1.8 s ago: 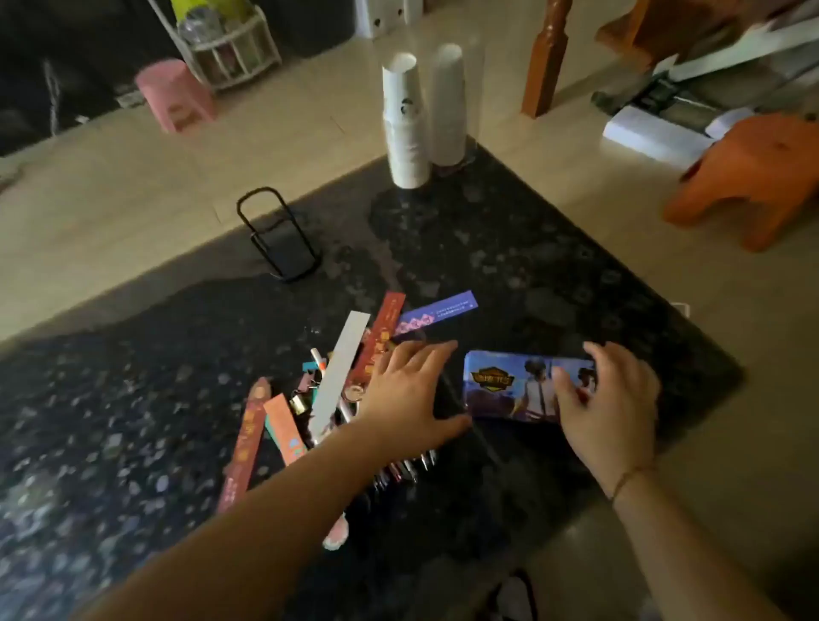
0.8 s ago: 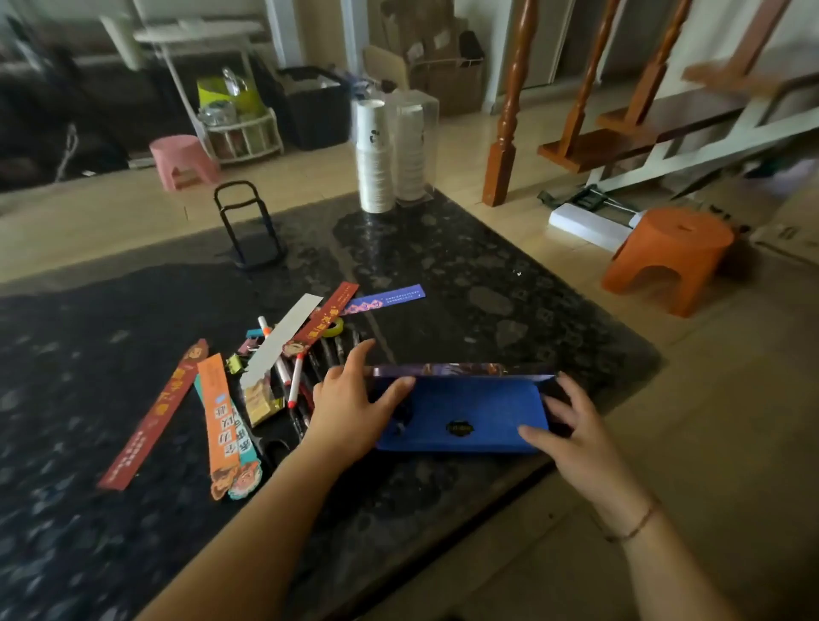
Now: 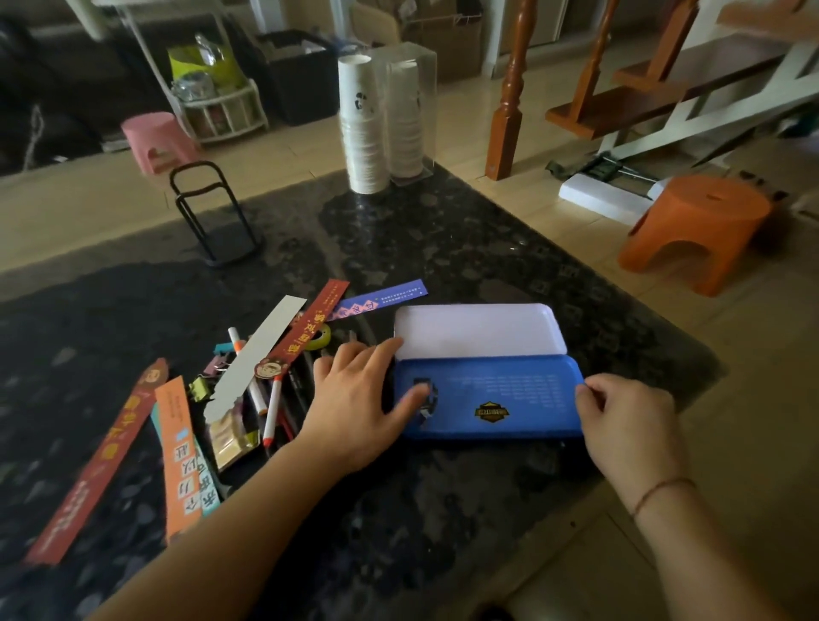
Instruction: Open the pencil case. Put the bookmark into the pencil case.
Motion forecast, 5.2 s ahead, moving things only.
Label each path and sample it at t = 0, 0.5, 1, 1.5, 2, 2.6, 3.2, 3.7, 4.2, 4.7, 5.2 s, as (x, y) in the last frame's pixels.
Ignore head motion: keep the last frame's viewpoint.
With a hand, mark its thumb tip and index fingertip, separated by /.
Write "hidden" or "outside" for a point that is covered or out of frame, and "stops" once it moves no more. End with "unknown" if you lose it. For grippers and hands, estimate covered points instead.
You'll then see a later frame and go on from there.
blue tin pencil case with hinged lid: (481, 352) (486, 333) (495, 324) stops
blue inner tray: (489, 397) (506, 381) (523, 424) stops
dark red bookmark with round cartoon top: (303, 329) (303, 329) (303, 329) (312, 320) (360, 417) (365, 443) (394, 385) (381, 436) (411, 460) (425, 444) (439, 429)
lilac bookmark with white back: (255, 359) (255, 359) (255, 359) (255, 359) (255, 359) (250, 339) (212, 332) (340, 431) (394, 412) (415, 394) (434, 380)
blue-purple bookmark: (376, 300) (376, 300) (376, 300) (376, 300) (376, 300) (376, 300) (376, 300) (376, 300) (365, 305) (368, 294) (332, 297)
left hand: (426, 382)/(400, 332) (447, 423)/(409, 349) (428, 384)/(408, 304) (298, 355)/(284, 334) (244, 380)/(258, 353) (259, 377)/(258, 316) (157, 351)/(170, 339) (277, 339)/(290, 306) (308, 303)/(305, 297) (330, 325)/(320, 310) (281, 297)/(287, 286)
right hand: (582, 384)/(584, 411) (605, 372)/(606, 367) (618, 413)/(612, 413) (534, 379)/(550, 367) (393, 378)/(391, 377) (344, 460)/(341, 451) (386, 396)/(375, 389) (370, 432)/(346, 433) (382, 422)/(377, 405) (410, 399)/(402, 387) (434, 387)/(421, 375)

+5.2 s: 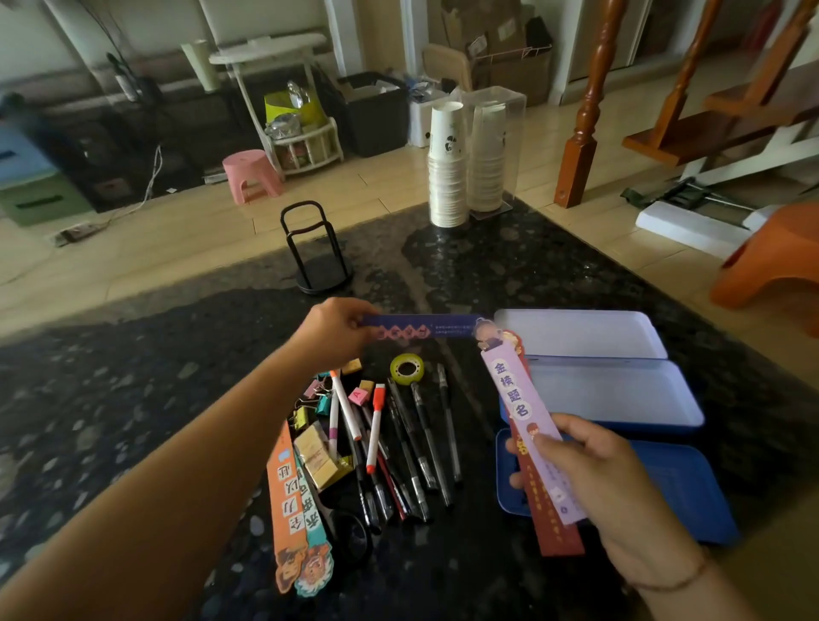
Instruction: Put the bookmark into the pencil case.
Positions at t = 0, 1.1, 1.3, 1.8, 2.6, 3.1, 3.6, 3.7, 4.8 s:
dark red bookmark with round cartoon top: (532, 474) (426, 511) (427, 513) (450, 475) (447, 526) (420, 566) (420, 581) (416, 585) (421, 564)
lilac bookmark with white back: (529, 423) (454, 481) (456, 489) (479, 469) hidden hidden hidden hidden hidden
blue-purple bookmark: (416, 328) (448, 462) (449, 464) (477, 444) (494, 469) (461, 485) (473, 514) (473, 521) (494, 551)
teal bookmark: (311, 519) (301, 535) (298, 541) (378, 442) (458, 463) (427, 501) (431, 561) (425, 564) (426, 514)
orange bookmark with white back: (285, 499) (263, 502) (266, 503) (296, 546) (246, 552) (348, 537) (424, 510) (425, 512) (445, 486)
red bookmark with pointed top: (226, 441) (226, 441) (226, 441) (226, 441) (226, 441) (226, 441) (226, 441) (226, 441) (382, 493)
left hand: (378, 329)/(383, 319) (307, 540)/(331, 507) (309, 544)/(322, 513) (384, 377)/(384, 389) (307, 553)/(306, 492) (350, 454)/(369, 467) (410, 447)/(385, 469) (412, 448)/(390, 467) (374, 410)/(366, 420)
right hand: (533, 432)/(519, 418) (433, 491)/(428, 475) (435, 489)/(429, 477) (464, 457)/(457, 453) (462, 466)/(456, 455) (429, 498)/(424, 480) (447, 474)/(419, 500) (437, 489)/(415, 509) (441, 480)/(422, 472)

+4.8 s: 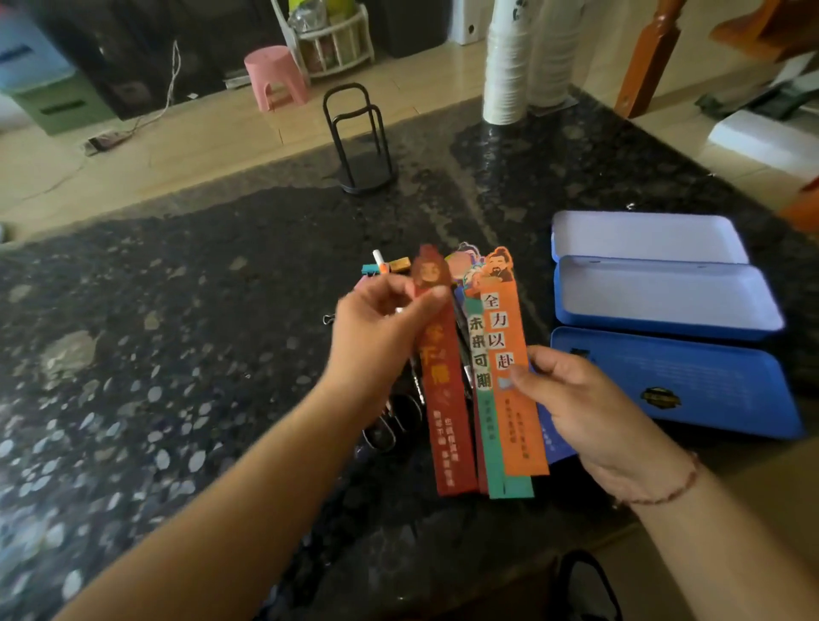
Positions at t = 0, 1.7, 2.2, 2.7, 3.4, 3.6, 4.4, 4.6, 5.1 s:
orange bookmark with white back: (509, 365) (558, 378) (562, 382) (579, 284) (635, 297) (626, 298) (623, 300) (624, 299) (630, 303)
left hand: (438, 291)/(428, 302) (643, 307)/(617, 281) (664, 326)/(654, 334) (501, 188)/(538, 231) (598, 335)/(583, 249) (590, 332)/(578, 252) (593, 340)/(578, 299) (591, 341)/(580, 298) (592, 345)/(586, 265)
right hand: (501, 364)/(481, 356) (518, 367)/(512, 373) (517, 395)/(525, 382) (718, 320)/(704, 316) (754, 261)/(740, 257) (743, 268)/(738, 260) (723, 279)/(726, 276) (713, 285)/(731, 288) (724, 308)/(759, 300)

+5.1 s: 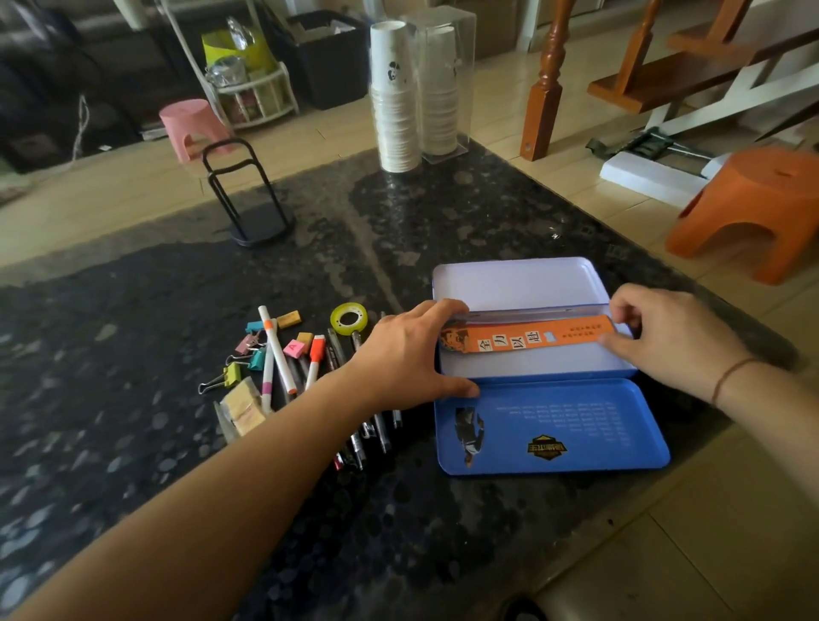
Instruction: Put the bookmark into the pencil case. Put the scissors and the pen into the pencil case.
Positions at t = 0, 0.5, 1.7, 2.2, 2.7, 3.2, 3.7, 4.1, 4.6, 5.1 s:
black-handled scissors: hidden (241, 487) (466, 324) (515, 355) (507, 359) (506, 368) stops
white marker with red cap: (314, 364) (314, 364) (314, 364) (314, 364) (314, 364) (317, 357) (319, 350) (516, 332) stops
left hand: (477, 389)/(466, 307) (297, 396)/(296, 355) (459, 355)/(476, 319) (488, 348)/(518, 338) (483, 387)/(475, 368) (397, 349)/(384, 354) (313, 367)/(303, 391) (494, 326)/(488, 320) (506, 329)/(488, 323) (322, 388)/(337, 375)
right hand: (597, 337)/(620, 329) (450, 356)/(451, 334) (468, 378)/(462, 351) (579, 342)/(580, 327) (547, 383)/(554, 358) (545, 382)/(558, 363) (531, 371)/(540, 356) (561, 368)/(565, 350) (555, 368)/(562, 348) (502, 389)/(509, 375)

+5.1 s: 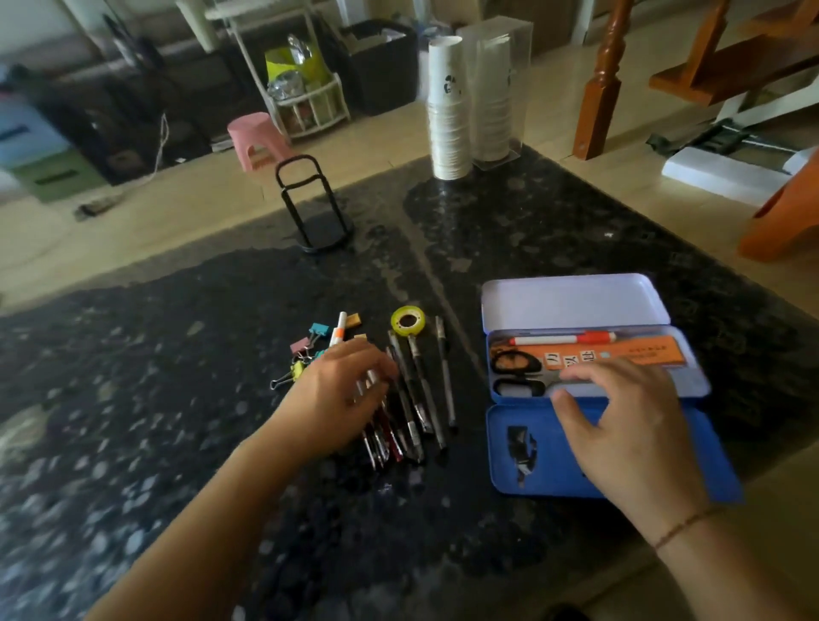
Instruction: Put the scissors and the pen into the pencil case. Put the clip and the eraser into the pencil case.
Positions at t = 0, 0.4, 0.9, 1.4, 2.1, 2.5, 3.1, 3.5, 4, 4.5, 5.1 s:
white pen with orange band: (338, 333) (338, 333) (338, 333) (330, 358) (351, 310) (609, 339) (672, 344) (710, 338) (647, 347) (589, 361) (587, 356)
white pen with purple band: (326, 372) (326, 372) (326, 372) (322, 364) (338, 307) (439, 323) (623, 351) (613, 345) (587, 343) stops
left hand: (383, 386)/(396, 375) (372, 422)/(385, 417) (290, 364)/(296, 346) (330, 363)/(316, 371) (333, 327)/(325, 338) (585, 354)/(574, 332) (589, 353)/(602, 324) (572, 342)/(571, 343) (564, 384)/(555, 308) (553, 376)/(553, 325) (528, 359)/(524, 339)
right hand: (555, 395)/(562, 382) (469, 414)/(476, 391) (464, 418)/(473, 395) (462, 415)/(469, 392) (502, 394)/(509, 373) (635, 330)/(616, 332) (735, 336)/(742, 316) (786, 336)/outside (716, 335)/(749, 335) (658, 356)/(652, 344) (642, 357)/(645, 340)

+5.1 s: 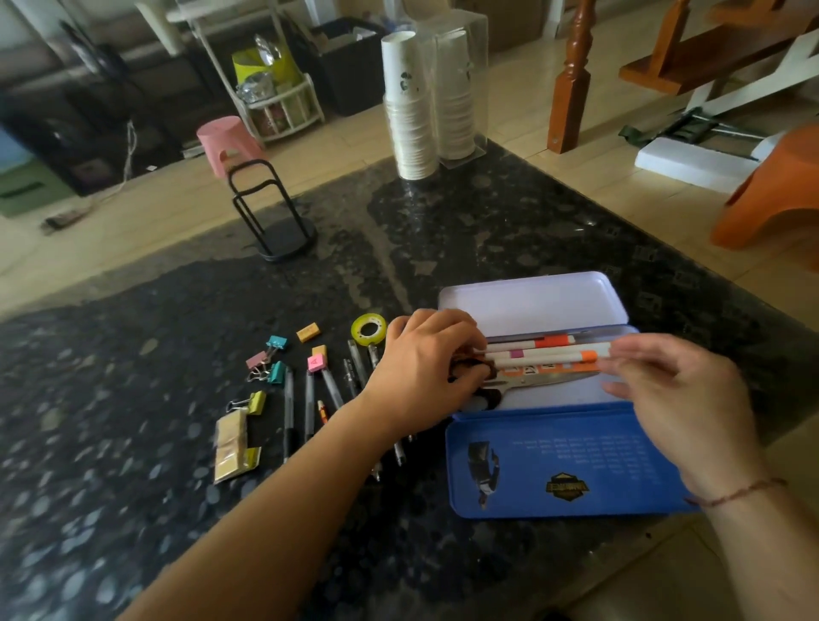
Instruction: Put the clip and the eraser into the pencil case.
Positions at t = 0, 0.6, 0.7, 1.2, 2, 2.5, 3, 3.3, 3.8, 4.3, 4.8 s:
teal binder clip: (276, 342) (268, 347) (270, 348) (532, 293) (635, 339) (626, 337) stops
teal binder clip: (275, 373) (275, 373) (275, 373) (275, 373) (275, 373) (275, 373) (275, 373) (275, 373) (274, 370) (299, 324) (630, 380)
left hand: (487, 366)/(483, 345) (271, 353)/(281, 330) (270, 352)/(279, 338) (547, 304)/(551, 283) (599, 339)/(613, 324) (602, 349)/(604, 336) (601, 350)/(607, 329) (600, 353)/(600, 328) (259, 376)/(279, 356) (307, 335)/(302, 308) (607, 381)/(652, 363)
right hand: (604, 359)/(606, 341) (595, 341)/(589, 326) (630, 328)/(626, 312) (630, 335)/(630, 321) (642, 357)/(660, 349) (634, 352)/(632, 340) (637, 371)/(633, 345) (631, 369)/(635, 347) (559, 364)/(564, 344) (590, 338)/(595, 325) (734, 314)/(748, 296)

